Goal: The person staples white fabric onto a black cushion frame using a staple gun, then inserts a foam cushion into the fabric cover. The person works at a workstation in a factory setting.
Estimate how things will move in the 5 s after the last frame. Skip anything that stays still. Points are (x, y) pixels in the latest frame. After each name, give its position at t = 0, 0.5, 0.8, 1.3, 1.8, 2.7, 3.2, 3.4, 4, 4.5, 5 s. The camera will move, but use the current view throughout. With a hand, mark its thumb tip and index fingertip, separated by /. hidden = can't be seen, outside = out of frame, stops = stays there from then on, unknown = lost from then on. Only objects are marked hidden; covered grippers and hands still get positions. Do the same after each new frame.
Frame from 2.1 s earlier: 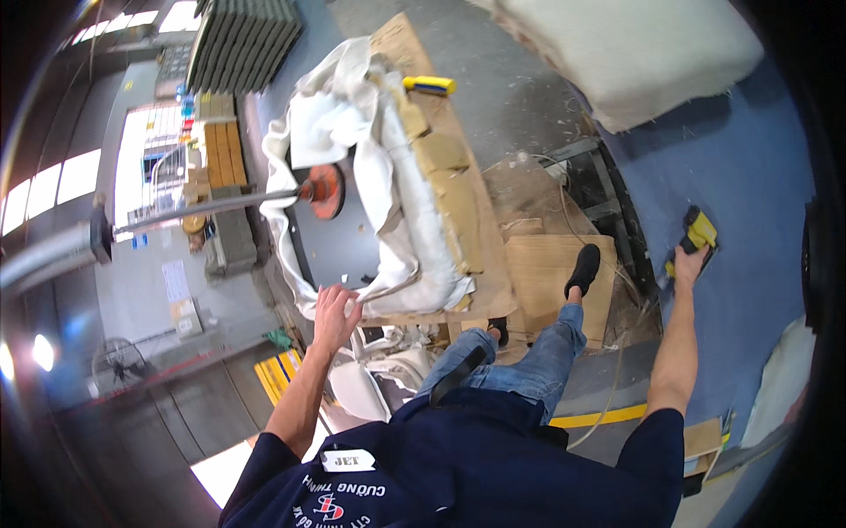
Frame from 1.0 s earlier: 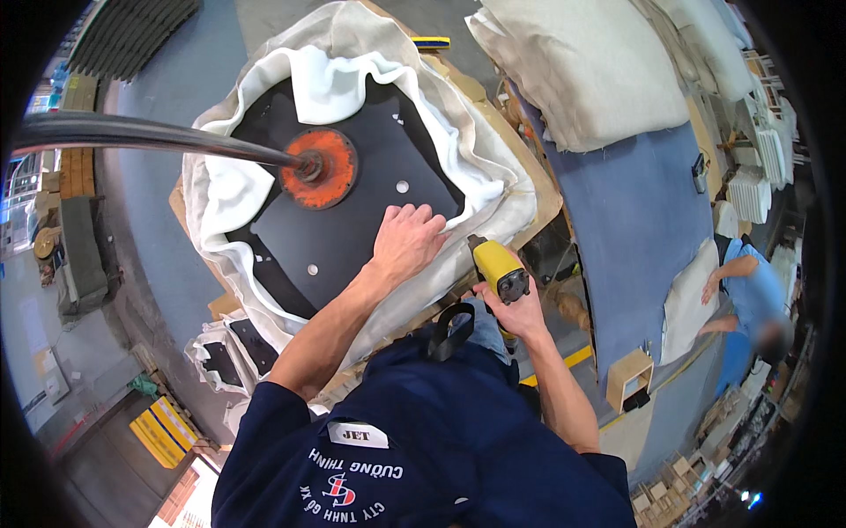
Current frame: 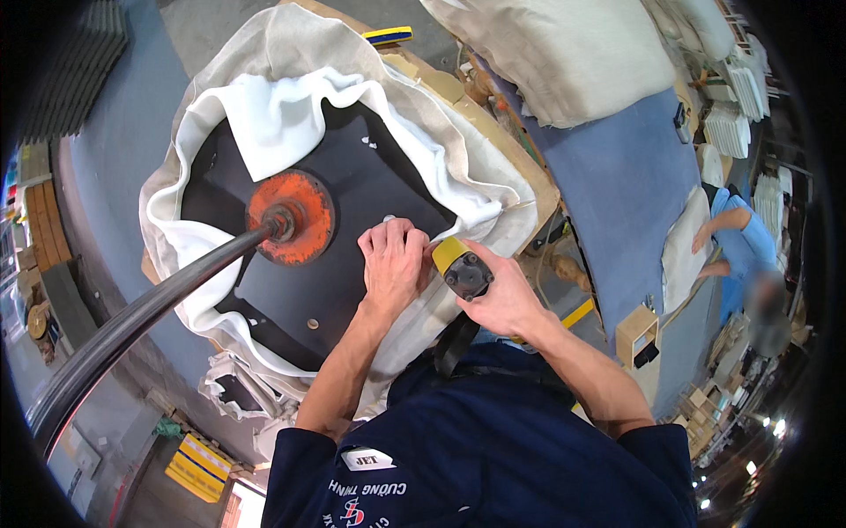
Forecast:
yellow and black staple gun: (461, 271) (462, 273) (470, 270) (486, 245) (441, 285) (446, 278) (511, 218) (501, 215) (459, 212) (453, 211) (452, 230)
black seat frame with foam and off-white fabric cover: (321, 218) (324, 215) (322, 224) (309, 238) (307, 243) (305, 249) (303, 242) stops
left hand: (426, 253)/(421, 239) (382, 208)/(375, 195) (400, 318)/(383, 309) (416, 296)/(399, 300) (403, 287)/(389, 289) (383, 296)/(372, 282) (447, 282)/(451, 235) (447, 277)/(449, 228) (455, 271)/(449, 222) (450, 285)/(440, 237) (442, 290)/(437, 243)
right hand: (463, 295)/(460, 242) (464, 296)/(451, 253) (466, 295)/(456, 257) (479, 268)/(474, 258) (441, 313)/(435, 298) (447, 308)/(439, 287) (497, 238)/(490, 227) (485, 237)/(480, 228) (456, 235)/(456, 232) (452, 236)/(455, 236) (448, 256)/(448, 245)

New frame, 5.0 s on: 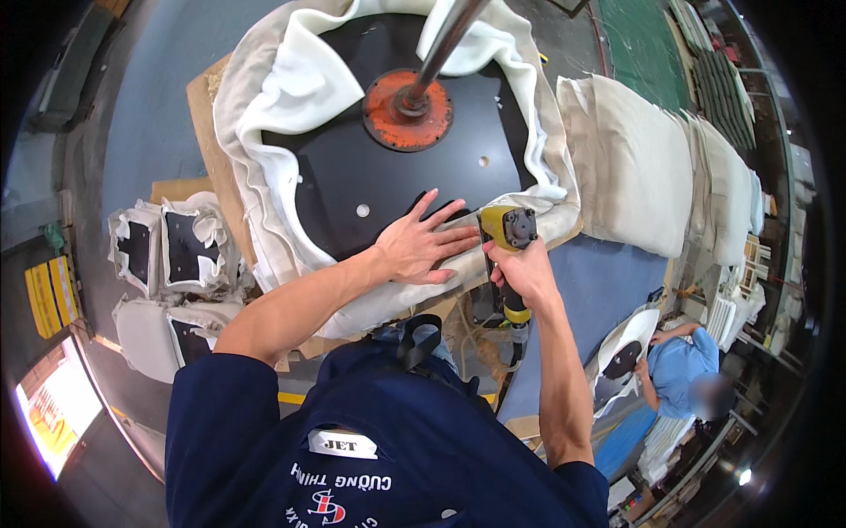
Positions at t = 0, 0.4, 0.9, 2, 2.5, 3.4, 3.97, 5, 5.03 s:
yellow and black staple gun: (508, 232) (497, 232) (496, 229) (466, 243) (458, 247) (460, 264) (452, 254) (530, 339) (534, 336)
wooden turntable board: (215, 172) (215, 172) (215, 172) (215, 172) (215, 172) (215, 172) (215, 172) (387, 300) (383, 296)
left hand: (453, 274)/(476, 238) (454, 273)/(472, 237) (437, 283)/(461, 246) (440, 279)/(450, 243) (426, 284)/(439, 246) (420, 299)/(432, 259) (427, 292)/(436, 252) (308, 205)/(320, 184) (298, 195)/(308, 176)
right hand: (492, 247)/(493, 241) (478, 249)/(479, 246) (482, 244)/(481, 245) (457, 258)/(456, 254) (449, 264)/(450, 258) (452, 274)/(447, 264) (445, 269)/(445, 263) (517, 345)/(527, 325) (520, 343)/(528, 330)

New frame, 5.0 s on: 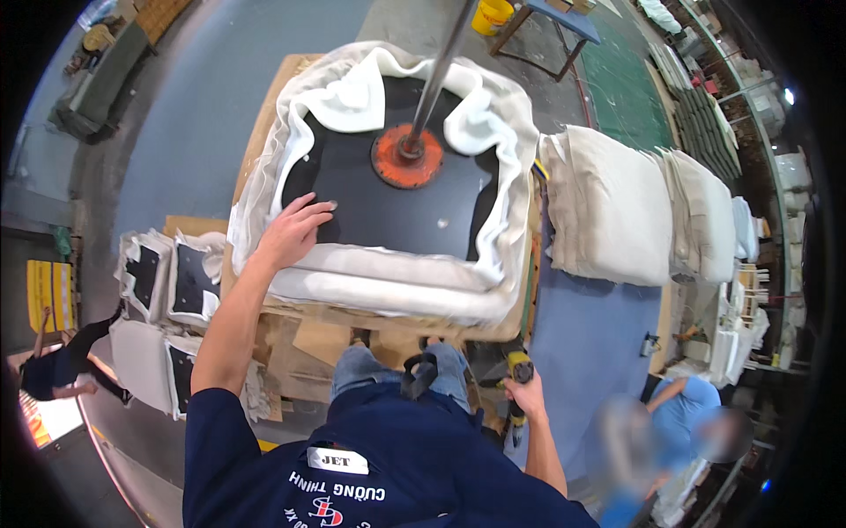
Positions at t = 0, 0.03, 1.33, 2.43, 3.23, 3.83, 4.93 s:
yellow and black staple gun: (520, 371) (523, 370) (556, 338) stops
black seat frame with foam and off-white fabric cover: (394, 185) (393, 182) (397, 186) (388, 193) (384, 198) (386, 199) (377, 195)
wooden turntable board: (383, 325) (380, 322) (480, 291) (539, 244) stops
left hand: (320, 234)/(332, 217) (312, 225)/(323, 209) (308, 214)/(307, 190) (333, 284)/(343, 287) (319, 295)/(331, 291) (305, 303)/(299, 322) (275, 324)/(277, 351)
right hand: (507, 379)/(516, 361) (511, 379)/(519, 367) (438, 322)/(431, 310) (344, 307)/(346, 336) (328, 327)/(332, 349) (321, 335)/(316, 363) (358, 313)/(341, 325)

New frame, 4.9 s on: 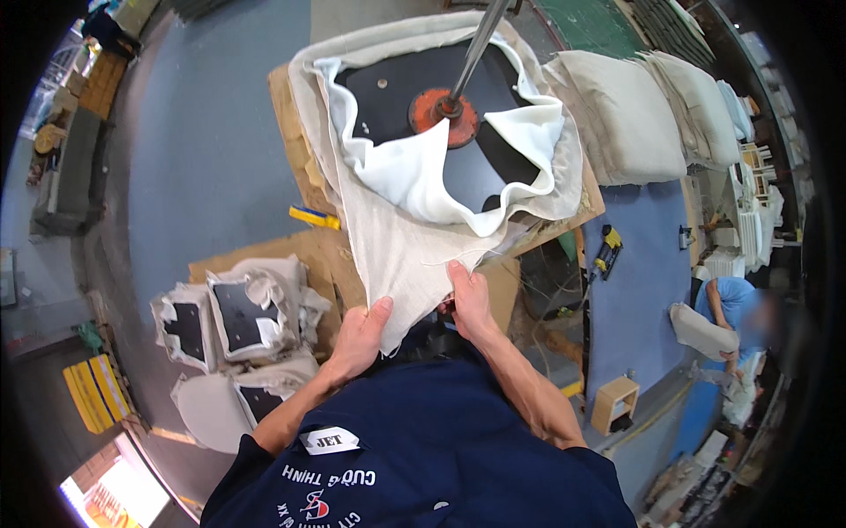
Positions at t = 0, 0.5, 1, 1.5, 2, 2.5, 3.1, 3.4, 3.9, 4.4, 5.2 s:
black seat frame with foam and off-white fabric cover: (439, 145) (439, 137) (446, 144) (438, 154) (459, 148) (476, 138) (451, 135) (452, 134) (454, 142) (486, 135) (480, 135)
left hand: (384, 299)/(387, 330) (374, 305)/(378, 334) (320, 314)/(336, 326) (508, 268)/(519, 272) (538, 228)/(528, 231) (555, 228)/(557, 244) (553, 203)/(550, 211) (552, 215)/(547, 211) (549, 232)/(535, 230) (541, 241)/(533, 238) (512, 227)/(519, 229)
right hand: (453, 263)/(439, 282) (471, 249)/(464, 270) (550, 224)/(543, 239) (562, 211)/(557, 226) (568, 216)/(551, 219) (582, 205)/(568, 217) (548, 166)/(549, 198) (561, 189)/(562, 210) (555, 225)/(540, 232) (577, 222)/(574, 246) (585, 242)/(583, 263)

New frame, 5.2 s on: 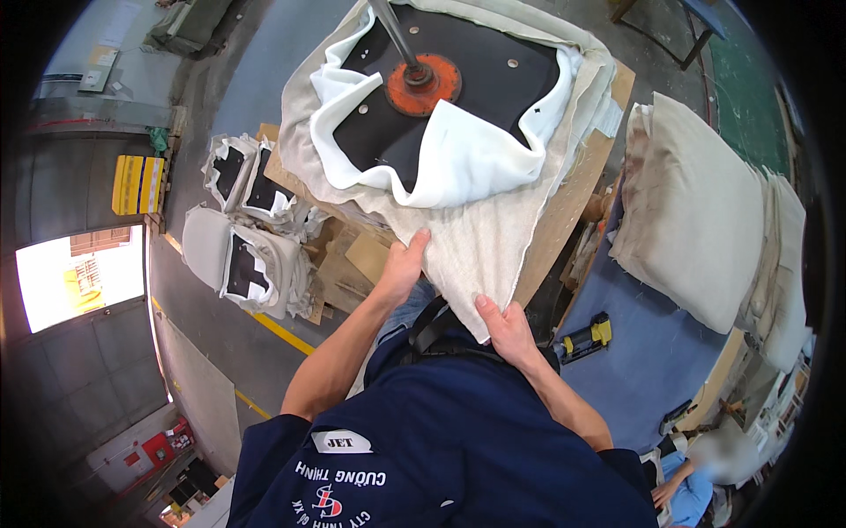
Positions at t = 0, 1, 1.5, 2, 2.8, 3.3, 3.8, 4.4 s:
left hand: (418, 225)/(438, 235) (403, 226)/(398, 216) (392, 233)/(384, 226) (395, 227)/(385, 227) (349, 207)/(357, 219) (343, 219)/(345, 243) (336, 211)/(356, 222) (319, 210)/(334, 200)
right hand: (481, 295)/(472, 314) (443, 240)/(437, 213) (427, 238)/(421, 223) (429, 233)/(418, 215) (386, 209)/(367, 225) (388, 219)/(369, 247) (404, 229)/(388, 263) (373, 214)/(364, 226)

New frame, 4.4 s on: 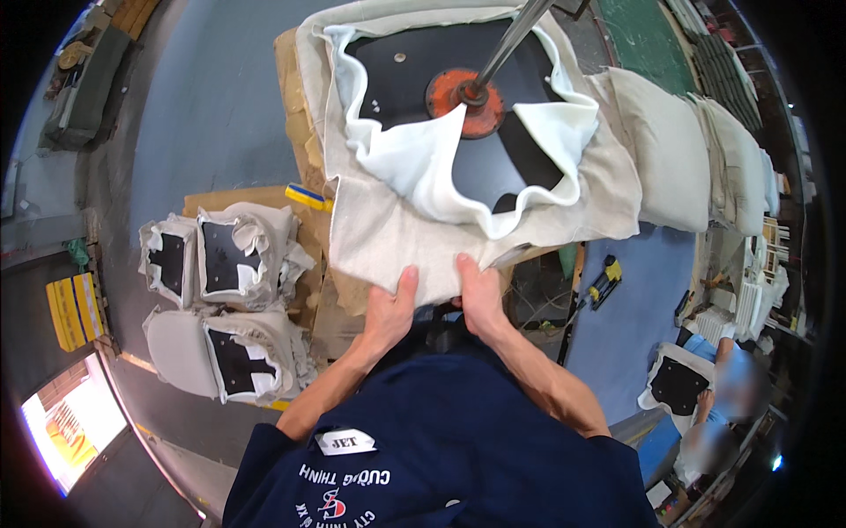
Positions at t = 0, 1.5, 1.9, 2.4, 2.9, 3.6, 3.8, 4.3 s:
black seat frame with foam and off-white fabric cover: (460, 132) (463, 138) (465, 131) (464, 133) (463, 118) (499, 129) stops
left hand: (413, 265)/(408, 248) (421, 251)/(443, 275) (427, 245)/(420, 287) (376, 247)/(401, 241) (367, 235)/(375, 246) (481, 201)/(467, 234) (595, 261)/(599, 247) (597, 239)/(591, 231)
right hand: (463, 249)/(447, 265) (511, 253)/(475, 268) (504, 248)/(496, 283) (555, 258)/(522, 257) (558, 246)/(542, 260) (578, 312)/(574, 316) (586, 283)/(603, 285) (595, 289)/(606, 286)

